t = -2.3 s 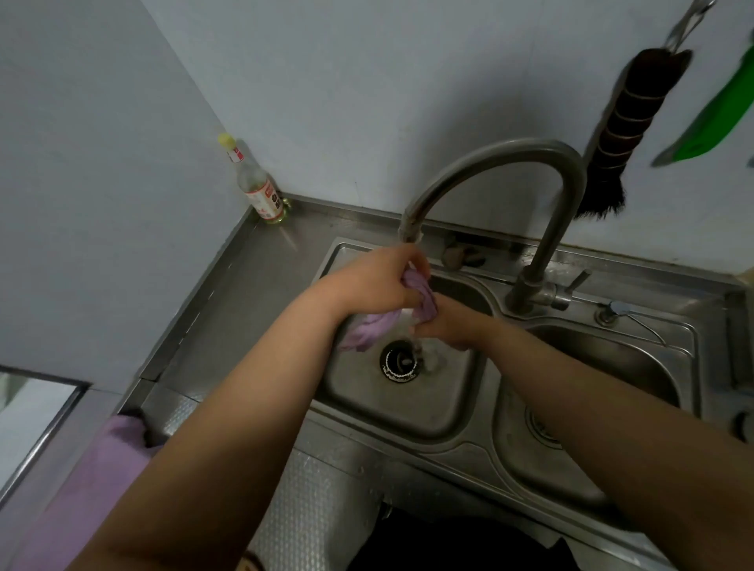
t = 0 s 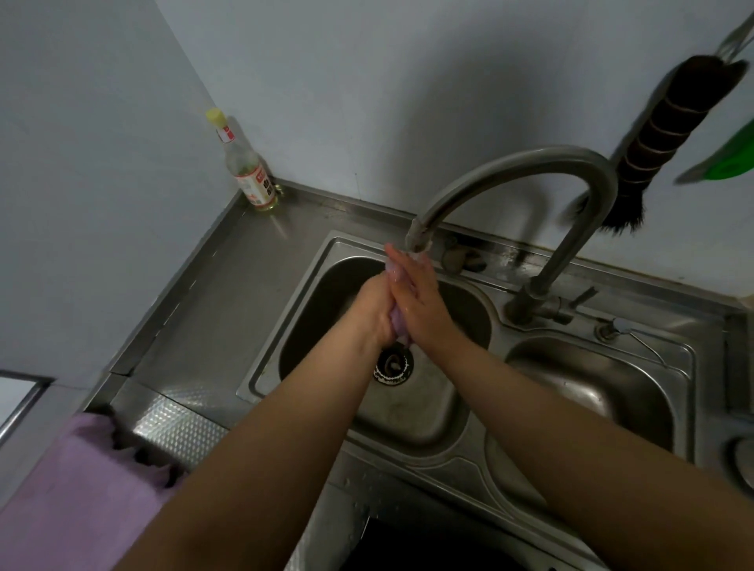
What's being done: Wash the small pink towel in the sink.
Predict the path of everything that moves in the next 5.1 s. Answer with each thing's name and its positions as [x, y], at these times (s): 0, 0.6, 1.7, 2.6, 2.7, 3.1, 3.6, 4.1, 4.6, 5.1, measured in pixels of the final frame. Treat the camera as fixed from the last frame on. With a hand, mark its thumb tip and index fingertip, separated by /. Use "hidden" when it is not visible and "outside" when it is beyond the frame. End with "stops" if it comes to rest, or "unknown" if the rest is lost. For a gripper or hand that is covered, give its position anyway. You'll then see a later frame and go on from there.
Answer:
small pink towel: [398, 312] [400, 321] [401, 312] [425, 288] [438, 300] [502, 323] [459, 350] [377, 345] [406, 342] [393, 330]
left hand: [391, 266]/[409, 275] [406, 295]/[408, 311] [414, 267]/[422, 297] [404, 282]/[408, 289] [408, 294]/[413, 297] [473, 343]/[467, 334] [409, 381]/[395, 368] [392, 314]/[418, 336] [397, 362]/[401, 339] [399, 316]/[395, 305]
right hand: [392, 267]/[381, 248] [396, 252]/[392, 272] [394, 248]/[395, 251] [476, 255]/[457, 278] [493, 280]/[486, 303] [555, 304]/[598, 285] [513, 340]/[510, 342] [390, 395]/[371, 368] [419, 330]/[403, 291] [376, 351]/[404, 350]

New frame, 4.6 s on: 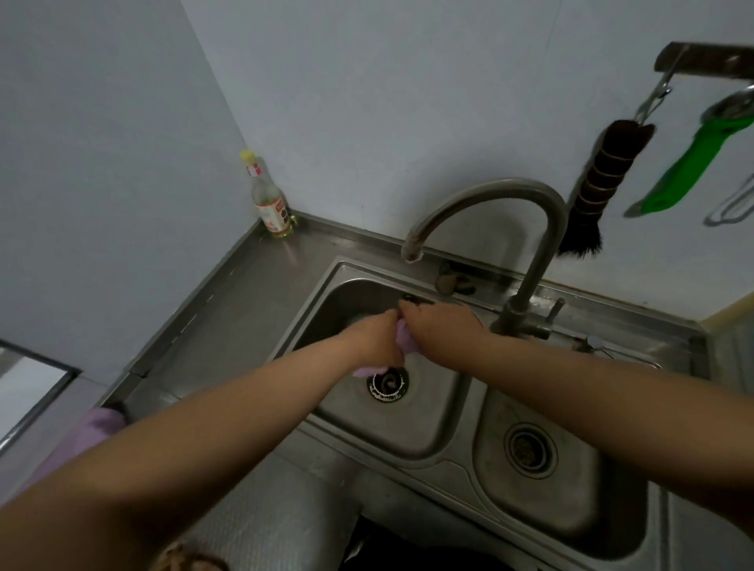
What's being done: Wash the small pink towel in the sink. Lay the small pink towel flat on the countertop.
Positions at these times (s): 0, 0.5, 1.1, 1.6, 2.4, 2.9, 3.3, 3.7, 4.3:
small pink towel: [401, 339] [390, 329] [378, 317] [399, 394] hidden hidden [412, 310] [396, 326] [376, 332]
left hand: [392, 356]/[396, 339] [395, 315]/[392, 306] [384, 334]/[376, 341] [443, 388]/[446, 389] [419, 320]/[425, 300] [418, 314]/[411, 301] [408, 311]/[419, 286] [388, 309]/[397, 311] [352, 321]/[359, 323]
right hand: [412, 328]/[399, 295] [375, 340]/[398, 337] [401, 340]/[416, 278] [408, 347]/[399, 339] [386, 351]/[398, 345] [379, 346]/[400, 343] [394, 328]/[401, 326] [413, 334]/[409, 297] [398, 346]/[395, 328]

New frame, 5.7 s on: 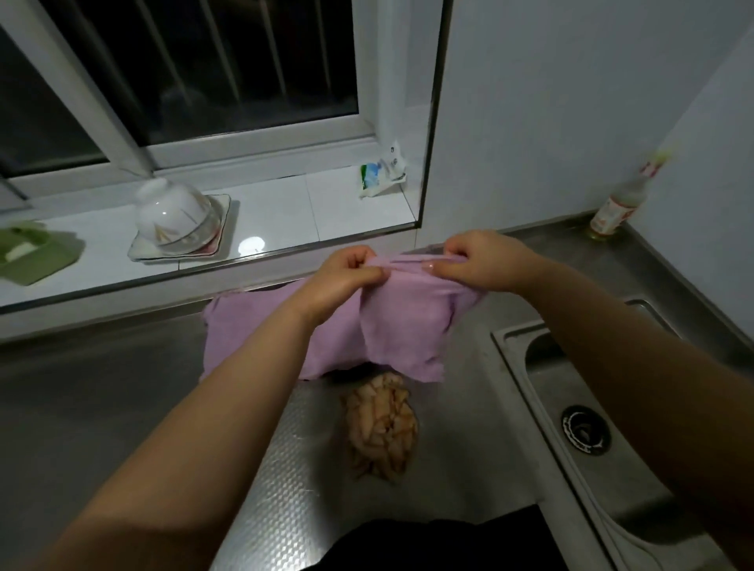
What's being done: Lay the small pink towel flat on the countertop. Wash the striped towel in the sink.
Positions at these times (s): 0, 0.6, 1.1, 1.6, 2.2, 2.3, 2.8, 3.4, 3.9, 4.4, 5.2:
small pink towel: [406, 312] [385, 315] [362, 313] [323, 328] [314, 327] [308, 333] [305, 320] [316, 329] [324, 332] [325, 334] [306, 325]
left hand: [389, 275]/[374, 277] [298, 344]/[287, 338] [267, 351]/[265, 357] [142, 346]/[143, 351] [95, 306]/[102, 298] [111, 299]/[119, 296] [153, 281]/[154, 279] [188, 284]/[189, 279] [312, 299]/[312, 283] [294, 282]/[289, 276] [371, 324]/[379, 318]
right hand: [426, 265]/[455, 275] [423, 236]/[420, 241] [452, 231]/[452, 221] [453, 242]/[454, 244] [429, 260]/[418, 257] [421, 259]/[421, 259] [406, 237]/[410, 242] [386, 249]/[390, 237] [342, 291]/[335, 275] [338, 273]/[347, 262] [388, 394]/[393, 393]

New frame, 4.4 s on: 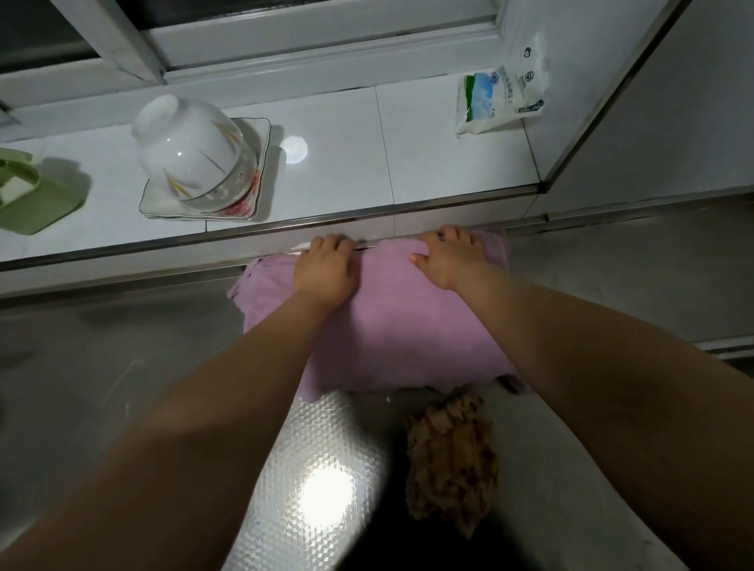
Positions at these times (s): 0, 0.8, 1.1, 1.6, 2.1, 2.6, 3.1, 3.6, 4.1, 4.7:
small pink towel: [386, 320] [444, 283] stops
orange striped towel: [452, 461] [452, 461] [454, 467] [620, 513] outside outside outside outside outside outside
left hand: [354, 260]/[347, 247] [464, 351]/[474, 340] [500, 366]/[498, 357] [652, 517]/[643, 518] outside outside outside outside outside outside
right hand: [415, 253]/[425, 232] [477, 453]/[481, 446] [470, 481]/[465, 441] [714, 498]/[719, 497] outside outside outside outside outside outside

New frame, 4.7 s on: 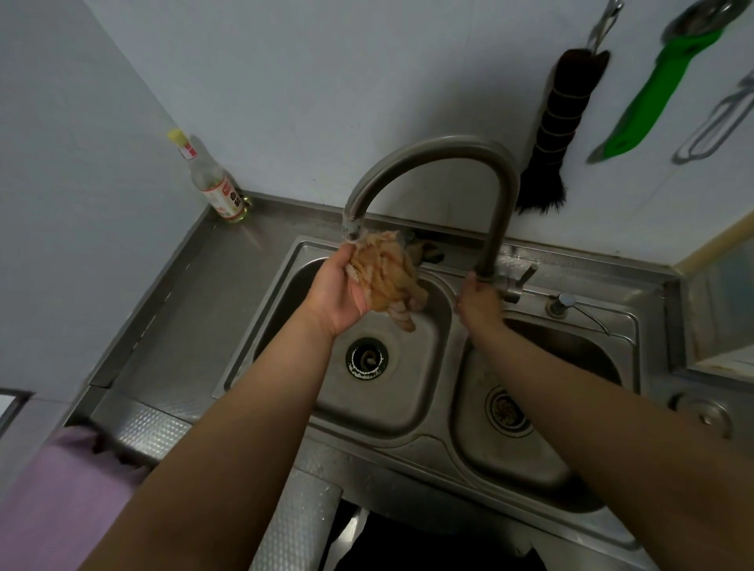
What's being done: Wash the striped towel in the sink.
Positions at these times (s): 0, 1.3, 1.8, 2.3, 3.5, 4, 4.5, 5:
orange striped towel: [386, 276] [374, 321] [371, 313] [344, 285] [368, 308] [359, 286] [359, 271] [383, 307]
left hand: [354, 246]/[389, 254] [346, 250]/[360, 257] [359, 253]/[375, 255] [326, 244]/[341, 262] [356, 252]/[370, 252] [333, 245]/[358, 250] [324, 246]/[333, 256] [360, 249]/[378, 260]
right hand: [470, 269]/[455, 286] [347, 243]/[346, 272] [369, 238]/[368, 260] [353, 263]/[363, 279] [361, 246]/[359, 263] [350, 280]/[349, 300] [351, 246]/[347, 258] [371, 249]/[367, 268]

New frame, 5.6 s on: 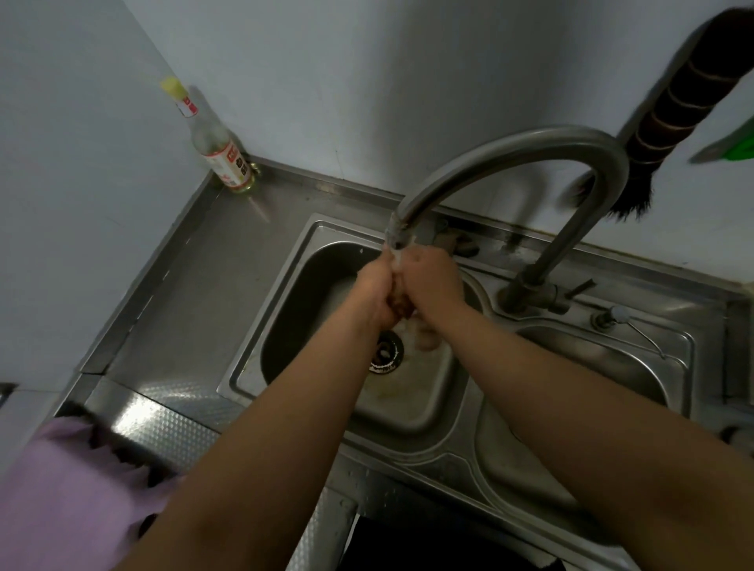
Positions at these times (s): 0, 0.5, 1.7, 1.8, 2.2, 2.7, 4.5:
orange striped towel: [408, 308] [408, 282] [405, 289] [395, 280] [368, 279] [385, 270] [398, 277]
left hand: [392, 249]/[416, 261] [364, 263]/[379, 268] [396, 268]/[400, 288] [385, 267]/[385, 271] [323, 237]/[334, 237] [356, 261]/[370, 271] [391, 254]/[408, 264]
right hand: [404, 248]/[397, 273] [424, 223]/[410, 244] [401, 238]/[403, 254] [396, 248]/[394, 261] [396, 300]/[406, 300] [421, 217]/[413, 227] [404, 239]/[398, 249]

